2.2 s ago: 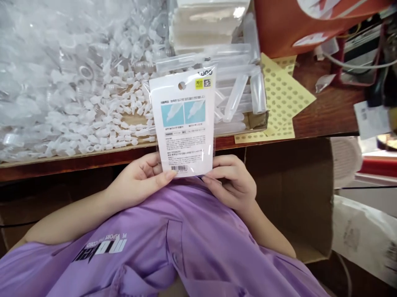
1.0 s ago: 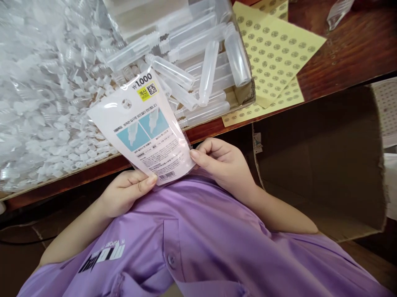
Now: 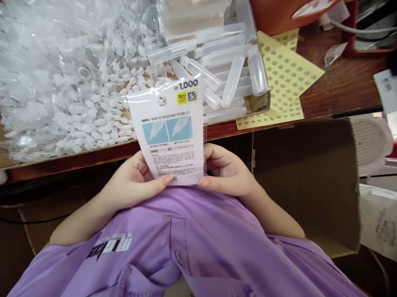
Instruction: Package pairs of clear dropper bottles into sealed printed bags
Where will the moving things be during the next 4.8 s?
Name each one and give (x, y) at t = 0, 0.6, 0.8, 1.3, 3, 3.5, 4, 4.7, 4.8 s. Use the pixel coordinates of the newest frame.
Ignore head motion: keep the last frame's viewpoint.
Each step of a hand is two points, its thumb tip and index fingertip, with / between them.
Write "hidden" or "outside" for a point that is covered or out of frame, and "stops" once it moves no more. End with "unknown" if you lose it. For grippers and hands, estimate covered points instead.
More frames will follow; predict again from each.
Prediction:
printed clear bag with white card: (169, 132) (173, 131) (170, 123) hidden hidden hidden hidden hidden hidden
clear dropper bottle: hidden hidden hidden hidden hidden outside (108, 113) (120, 169) (127, 171)
left hand: (178, 177)/(173, 152) (164, 177)/(174, 161) (152, 171)/(162, 161) (111, 128)/(134, 120) unknown
right hand: (196, 184)/(200, 169) (193, 168)/(194, 172) (196, 167)/(197, 170) unknown

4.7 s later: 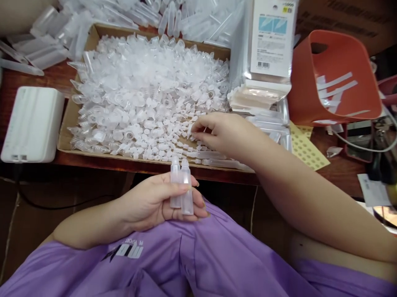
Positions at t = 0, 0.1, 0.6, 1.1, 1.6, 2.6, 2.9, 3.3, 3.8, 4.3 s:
clear dropper bottle: (176, 184) (179, 188) (193, 190) (199, 191) (198, 193) (196, 189) (192, 186) (193, 186) (200, 196) (200, 199)
clear dropper bottle: (187, 190) (190, 193) (204, 197) (211, 196) (209, 197) (206, 198) (201, 194) (201, 194) (209, 202) (211, 202)
small white nozzle tip: hidden (192, 137) (208, 154) (225, 176) (220, 179) (215, 177) (210, 175) (212, 174) (218, 186) hidden
small white nozzle tip: hidden hidden hidden hidden hidden hidden hidden (198, 153) (209, 181) (209, 187)
left hand: (195, 186)/(198, 185) (199, 185)/(201, 187) (213, 186)/(218, 192) (227, 198)/(226, 201) (226, 199)/(220, 205) (222, 195)/(224, 195) (214, 191)/(219, 192) (216, 193)/(219, 194) (226, 201)/(213, 214) (225, 206)/(212, 216)
right hand: (198, 133)/(194, 135) (196, 133)/(192, 136) (210, 150)/(210, 151) (229, 171)/(225, 171) (220, 176)/(220, 178) (197, 142)/(194, 143) (190, 148)/(188, 150) (195, 155)/(197, 153) (210, 177)/(211, 184) (211, 183)/(208, 189)

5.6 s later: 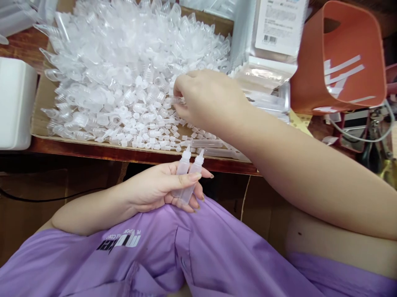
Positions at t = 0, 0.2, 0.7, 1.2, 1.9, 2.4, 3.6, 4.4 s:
clear dropper bottle: (182, 173) (181, 173) (188, 179) (199, 182) (202, 185) (199, 183) (189, 178) (200, 189)
clear dropper bottle: (192, 179) (192, 179) (200, 186) (211, 187) (214, 190) (210, 189) (199, 184) (209, 197)
small white nozzle tip: (188, 151) (187, 151) (198, 160) (212, 165) (215, 173) (211, 170) (199, 158) hidden
clear pointed cap: (179, 100) (194, 97) (213, 170) (224, 175) (229, 178) (221, 178) (213, 166) (224, 186)
clear pointed cap: hidden hidden hidden hidden hidden hidden (222, 91) (215, 172)
left hand: (206, 174)/(210, 176) (205, 175)/(209, 176) (216, 190)/(214, 194) (231, 196)/(213, 205) (236, 199)/(212, 208) (236, 199)/(209, 205) (215, 183)/(219, 189) (229, 202)/(225, 206)
right hand: (179, 100)/(177, 97) (194, 104)/(190, 97) (220, 176)/(209, 174) (229, 180)/(223, 182) (227, 189)/(218, 185) (218, 186)/(222, 188) (224, 101)/(224, 97) (213, 173)/(214, 176)

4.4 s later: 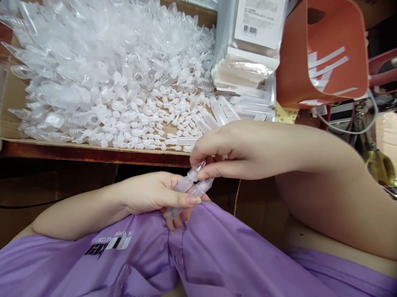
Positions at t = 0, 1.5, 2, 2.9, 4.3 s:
printed clear bag with adhesive flap: (260, 10) (260, 10) (260, 10) (260, 10) outside
clear dropper bottle: (182, 187) (185, 185) (184, 184) hidden (248, 153)
clear dropper bottle: (192, 196) (194, 195) (196, 191) hidden (262, 153)
clear pointed cap: (207, 183) hidden hidden hidden (274, 125)
clear pointed cap: (197, 170) (198, 169) (192, 167) hidden (256, 124)
left hand: (209, 200)/(209, 203) (220, 196)/(195, 216) (222, 190)/(200, 212) unknown
right hand: (194, 171)/(196, 174) (196, 177)/(191, 176) (191, 169)/(195, 171) (287, 124)/(215, 181) (254, 166)/(225, 174)

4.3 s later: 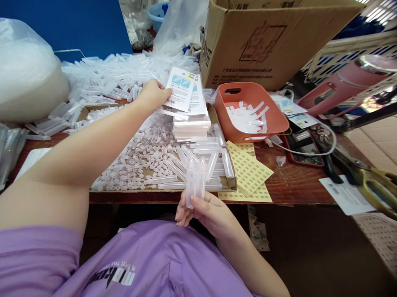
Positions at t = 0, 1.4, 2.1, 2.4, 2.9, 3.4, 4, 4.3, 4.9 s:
printed clear bag with adhesive flap: (181, 89) (138, 143) (133, 143) (127, 148) (145, 157) (155, 162) (156, 168) stops
clear dropper bottle: (191, 186) (176, 177) (179, 174) (180, 176) (159, 220) (158, 209) (153, 210) (157, 211) hidden
clear dropper bottle: (200, 186) (186, 177) (187, 173) (192, 177) (168, 220) (166, 207) (161, 210) (165, 211) hidden
clear pointed cap: (202, 166) (191, 158) (191, 155) (199, 161) (167, 201) hidden hidden hidden hidden
clear pointed cap: (191, 166) (180, 157) (181, 155) (186, 155) (156, 200) hidden hidden hidden hidden
left hand: (172, 92)/(166, 91) (146, 183)/(146, 167) (148, 189)/(142, 166) (146, 192)/(140, 168) (146, 191)/(145, 167) (153, 206)/(159, 178) (155, 216)/(158, 188) (157, 215)/(163, 182) (159, 231)/(167, 187)
right hand: (190, 196)/(181, 206) (173, 186)/(165, 191) (177, 180)/(167, 185) (173, 186)/(166, 190) (158, 241)/(156, 251) (158, 218)/(155, 229) (161, 254)/(167, 214) (165, 235)/(169, 185) (176, 201)/(166, 178)

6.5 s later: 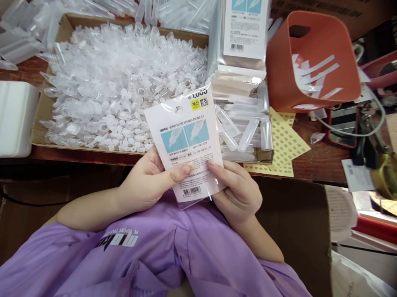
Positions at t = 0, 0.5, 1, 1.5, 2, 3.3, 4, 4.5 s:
printed clear bag with adhesive flap: (189, 145) (190, 148) (199, 148) (216, 134) (218, 136) (223, 151) (223, 135) (222, 126)
left hand: (192, 167)/(198, 146) (189, 140)/(200, 136) (197, 154)/(204, 131) (207, 165)/(216, 151) (203, 174)/(217, 159) (206, 182)/(210, 179) (207, 176)/(215, 165) (205, 166)/(218, 160)
right hand: (202, 178)/(212, 162) (203, 190)/(209, 151) (204, 193)/(220, 156) (209, 182)/(236, 155) (213, 182)/(237, 159) (219, 196)/(232, 173) (196, 199)/(190, 197) (196, 195)/(190, 192)

